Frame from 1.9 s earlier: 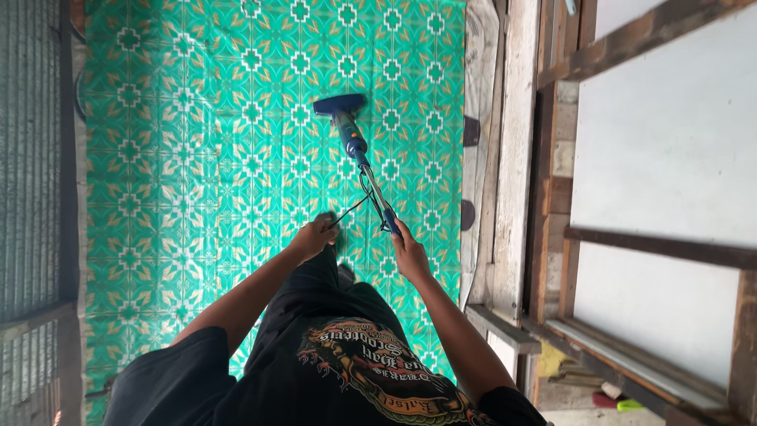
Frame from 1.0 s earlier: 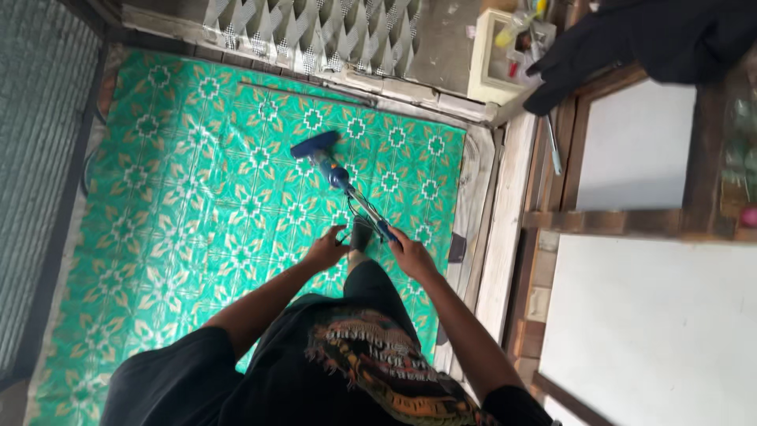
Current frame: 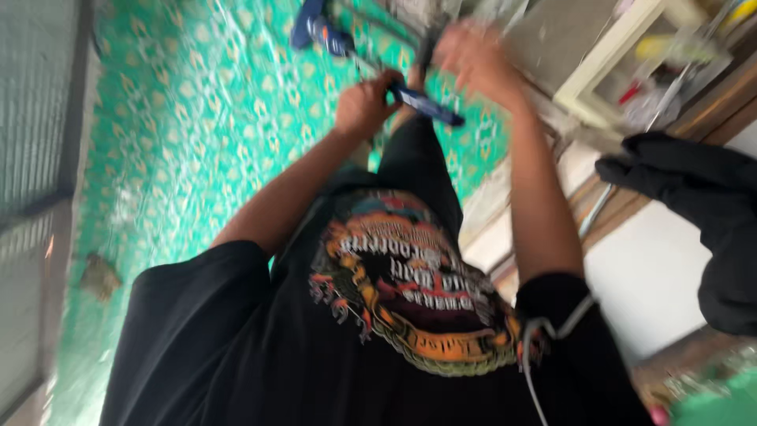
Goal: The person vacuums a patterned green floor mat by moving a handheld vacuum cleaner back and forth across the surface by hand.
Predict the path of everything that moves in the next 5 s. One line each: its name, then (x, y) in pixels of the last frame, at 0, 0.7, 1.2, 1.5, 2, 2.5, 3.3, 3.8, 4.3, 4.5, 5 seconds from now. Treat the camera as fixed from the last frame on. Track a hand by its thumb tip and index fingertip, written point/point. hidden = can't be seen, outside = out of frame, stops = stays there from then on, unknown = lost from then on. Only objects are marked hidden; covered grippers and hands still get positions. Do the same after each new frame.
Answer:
blue stick vacuum cleaner: (345, 49) (278, 67) (283, 53) (275, 55) (308, 81) (342, 97) (367, 135) (400, 178) (388, 254) (382, 274) (367, 343)
black power cord: hidden (293, 98) (295, 85) (295, 81) (321, 110) (342, 133) (357, 173) (358, 205) (344, 275) (346, 296) (325, 357)
left hand: (401, 104)/(399, 79) (290, 134)/(283, 119) (286, 120)/(279, 106) (296, 115)/(285, 97) (352, 117)/(346, 93) (311, 153)/(310, 143) (331, 185)/(329, 179) (334, 212)/(329, 211) (301, 282)/(301, 276) (298, 302)/(300, 291) (290, 359)/(294, 344)
right hand: (427, 83)/(427, 76) (367, 36)/(373, 20) (366, 47)/(368, 16) (351, 30)/outside (369, 120)/(355, 93) (401, 133)/(394, 114) (423, 221)/(427, 196) (426, 264)/(436, 241) (398, 323)/(410, 304) (384, 347)/(398, 328) (361, 410)/(376, 391)

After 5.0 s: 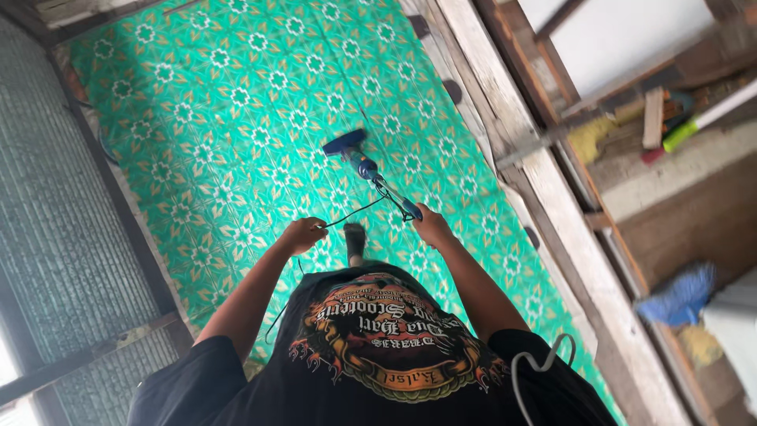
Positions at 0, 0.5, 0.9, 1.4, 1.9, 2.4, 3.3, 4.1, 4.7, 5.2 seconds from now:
blue stick vacuum cleaner: (369, 172) (397, 211) (396, 258) (404, 297) (384, 238) (371, 184) (339, 92) (323, 56) (348, 122) (367, 183)
black power cord: (354, 212) (380, 261) (385, 306) (387, 347) (371, 288) (353, 238) (334, 154) (312, 108) (338, 176) (350, 233)
left hand: (326, 232)/(324, 225) (348, 295)/(346, 283) (356, 328)/(356, 325) (354, 363)/(355, 362) (341, 320)/(340, 310) (326, 271)/(324, 261) (319, 192)/(316, 183) (291, 137)/(285, 130) (316, 212)/(312, 203) (329, 247)/(328, 239)
right hand: (415, 220)/(417, 202) (428, 275)/(436, 255) (427, 327)/(434, 307) (445, 381)/(450, 357) (416, 305)/(424, 283) (408, 239)/(414, 219) (393, 135)/(394, 116) (371, 99)/(372, 81) (398, 158)/(398, 141) (417, 221)/(418, 204)

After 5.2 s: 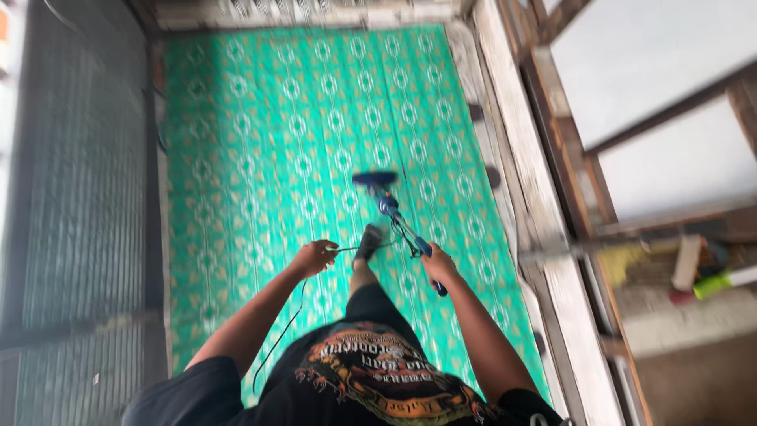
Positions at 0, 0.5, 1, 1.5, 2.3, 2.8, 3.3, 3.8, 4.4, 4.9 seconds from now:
blue stick vacuum cleaner: (389, 209) (380, 241) (372, 256) (366, 249) (357, 208) (358, 183) (338, 147) (345, 151) (367, 192) (372, 210)
black power cord: (358, 248) (357, 283) (359, 280) (354, 278) (342, 247) (357, 228) (348, 189) (343, 181) (367, 232) (380, 255)
left hand: (336, 254)/(337, 248) (333, 284)/(334, 292) (334, 272)/(339, 277) (327, 278)/(332, 280) (321, 266)/(321, 255) (336, 255)/(335, 245) (335, 219)/(332, 209) (322, 201)/(319, 193) (347, 256)/(346, 248) (355, 290)/(355, 281)
right hand: (423, 257)/(428, 243) (409, 299)/(418, 283) (401, 328)/(411, 307) (408, 312)/(411, 294) (394, 258)/(397, 242) (405, 222)/(403, 204) (397, 174)/(391, 160) (386, 170)/(382, 155) (422, 223)/(414, 201) (439, 256)/(431, 230)

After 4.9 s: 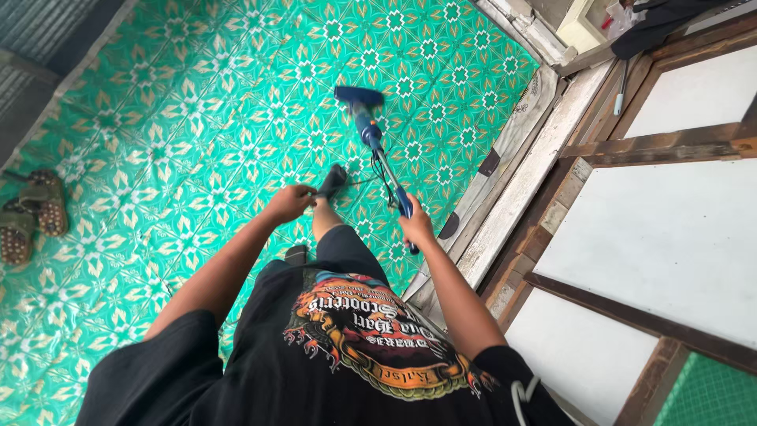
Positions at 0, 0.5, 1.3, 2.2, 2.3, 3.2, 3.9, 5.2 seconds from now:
blue stick vacuum cleaner: (373, 141) (358, 188) (332, 145) (234, 116) (203, 124) (253, 112) (349, 160) (367, 168)
black power cord: (352, 185) (341, 225) (334, 197) (259, 173) (239, 179) (272, 165) (341, 208) (351, 201)
left hand: (310, 199)/(315, 192) (303, 222)/(310, 217) (310, 220)/(313, 210) (257, 213)/(250, 202) (229, 215)/(222, 206) (254, 195)/(253, 184) (310, 224)/(310, 214) (330, 240)/(355, 230)
right hand: (402, 219)/(410, 193) (403, 260)/(404, 233) (390, 212)/(387, 187) (316, 155)/(303, 131) (282, 158)/(266, 135) (334, 154)/(325, 130) (392, 226)/(392, 198) (336, 249)/(358, 234)

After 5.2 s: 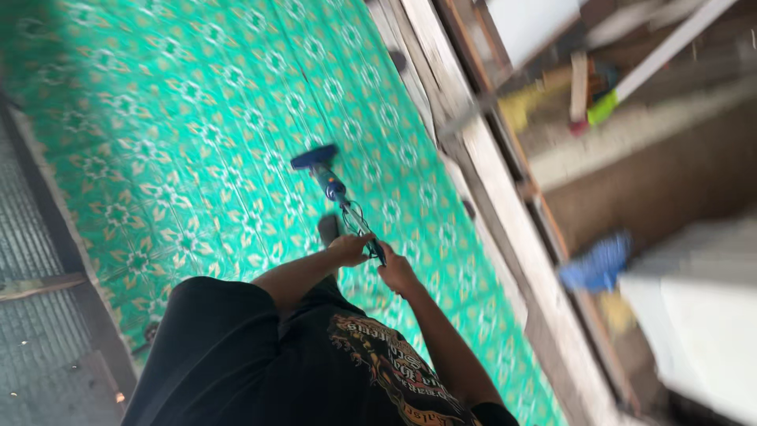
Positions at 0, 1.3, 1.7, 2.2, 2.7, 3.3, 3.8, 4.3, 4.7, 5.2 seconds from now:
blue stick vacuum cleaner: (336, 192) (318, 179) (319, 177) (346, 199) (317, 144) (285, 85) (281, 24) outside outside (305, 30)
black power cord: (351, 221) (334, 210) (333, 209) (358, 228) (332, 177) (283, 160) (274, 115) (273, 43) (286, 45) (292, 75)
left hand: (370, 262)/(376, 235) (361, 247)/(359, 229) (353, 247)/(351, 227) (388, 271)/(386, 253) (352, 211)/(346, 190) (286, 190)/(270, 180) (272, 145)/(258, 137) (255, 74)/(259, 70) (254, 54)/(262, 61) (266, 71)/(256, 82)
right hand: (381, 269)/(382, 241) (366, 259)/(369, 232) (358, 256)/(360, 234) (398, 279)/(399, 259) (361, 213)/(362, 197) (296, 138)/(302, 122) (282, 83)/(290, 64) (300, 24)/(312, 6) (316, 42)/(324, 18) (331, 105)/(339, 83)

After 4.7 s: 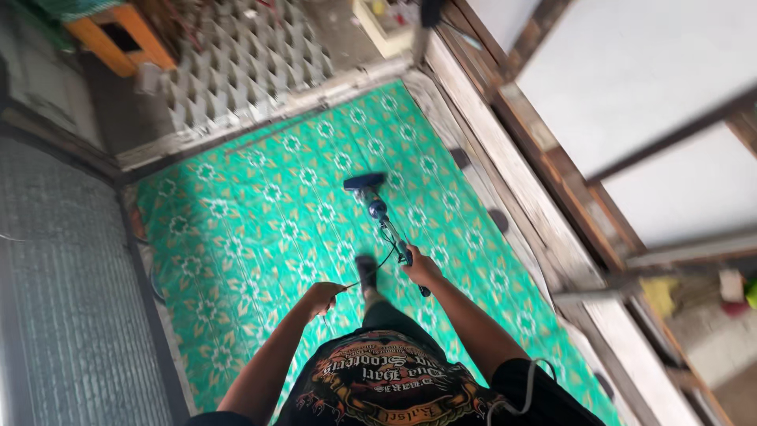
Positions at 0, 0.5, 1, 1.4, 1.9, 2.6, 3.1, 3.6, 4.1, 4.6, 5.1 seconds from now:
blue stick vacuum cleaner: (378, 212) (389, 255) (397, 326) (403, 329) (385, 257) (390, 186) (388, 154) (386, 162) (386, 214) (382, 263) (387, 259)
black power cord: (371, 272) (375, 301) (381, 366) (383, 384) (368, 306) (365, 241) (370, 203) (364, 211) (372, 264) (377, 305) (377, 298)
left hand: (342, 286)/(349, 287) (352, 299)/(341, 311) (359, 359)/(358, 369) (356, 374)/(361, 377) (347, 330)/(349, 322) (353, 263)/(349, 256) (351, 227)/(350, 225) (341, 223)/(343, 223) (347, 272)/(351, 276) (361, 295)/(352, 306) (361, 293)/(355, 303)
right hand: (399, 267)/(408, 240) (411, 330)/(420, 302) outside/(435, 405) outside/(438, 403) (392, 319)/(404, 302) (385, 238)/(402, 223) (394, 201)/(406, 187) (394, 207)/(407, 193) (400, 282)/(412, 264) (408, 357)/(419, 332) (413, 343)/(423, 322)

